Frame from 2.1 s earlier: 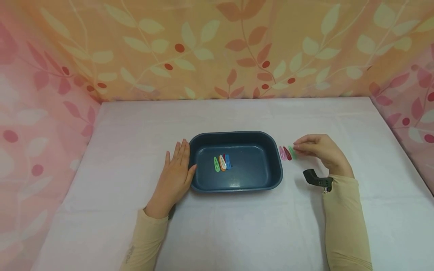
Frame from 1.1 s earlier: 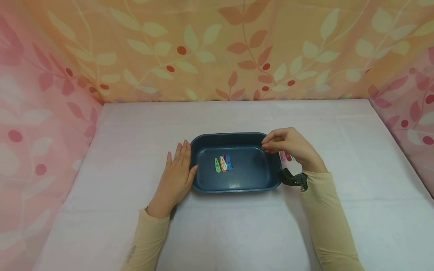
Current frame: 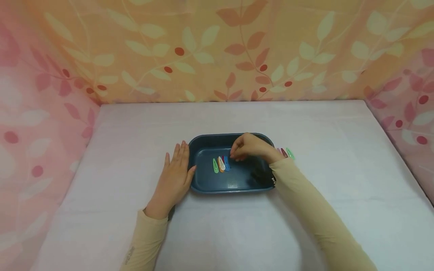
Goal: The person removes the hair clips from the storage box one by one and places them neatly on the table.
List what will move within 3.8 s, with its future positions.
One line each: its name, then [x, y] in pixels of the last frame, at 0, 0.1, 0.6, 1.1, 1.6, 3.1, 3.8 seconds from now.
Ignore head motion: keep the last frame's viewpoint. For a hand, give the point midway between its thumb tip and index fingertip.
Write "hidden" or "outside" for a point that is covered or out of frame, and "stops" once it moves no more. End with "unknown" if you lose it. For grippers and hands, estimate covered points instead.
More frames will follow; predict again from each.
blue hair clip: [227, 162] [227, 162] [227, 160] [229, 163] [230, 162] [231, 158] [242, 150]
right hand: [231, 156] [230, 157] [228, 164] [229, 164] [230, 162] [231, 157] [244, 150]

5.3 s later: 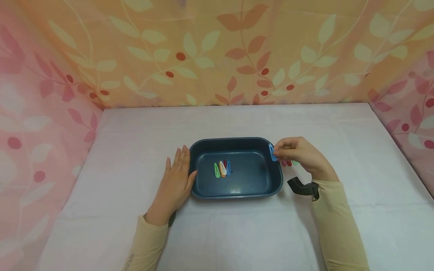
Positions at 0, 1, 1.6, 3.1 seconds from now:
blue hair clip: [273, 153] [289, 153] [295, 153] [298, 156]
right hand: [275, 154] [290, 154] [296, 154] [299, 157]

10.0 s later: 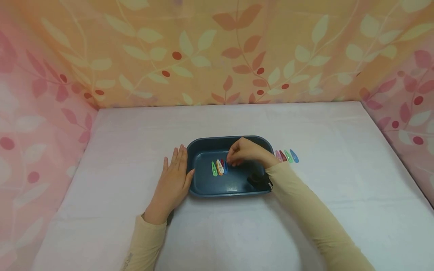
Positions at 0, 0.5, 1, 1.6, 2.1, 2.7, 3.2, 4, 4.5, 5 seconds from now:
blue hair clip: [226, 166] [226, 166] [226, 166] [227, 165] [227, 163] [227, 159] [231, 156] [239, 153] [247, 151] [257, 150]
right hand: [227, 161] [226, 166] [226, 167] [227, 166] [227, 163] [227, 159] [230, 156] [240, 154] [247, 152] [258, 151]

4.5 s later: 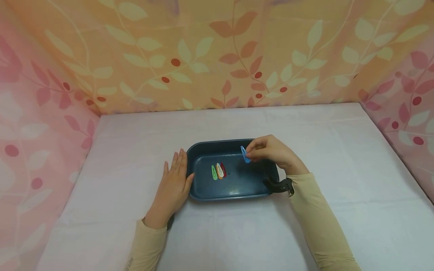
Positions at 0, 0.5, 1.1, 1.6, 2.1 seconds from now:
blue hair clip: [245, 154] [256, 153] [268, 153] [277, 150] [286, 149]
right hand: [246, 155] [257, 154] [269, 154] [278, 151] [288, 149]

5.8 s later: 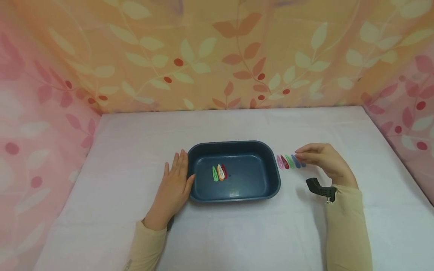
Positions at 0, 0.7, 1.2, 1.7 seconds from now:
right hand: [297, 154] [278, 155] [262, 155] [241, 159]

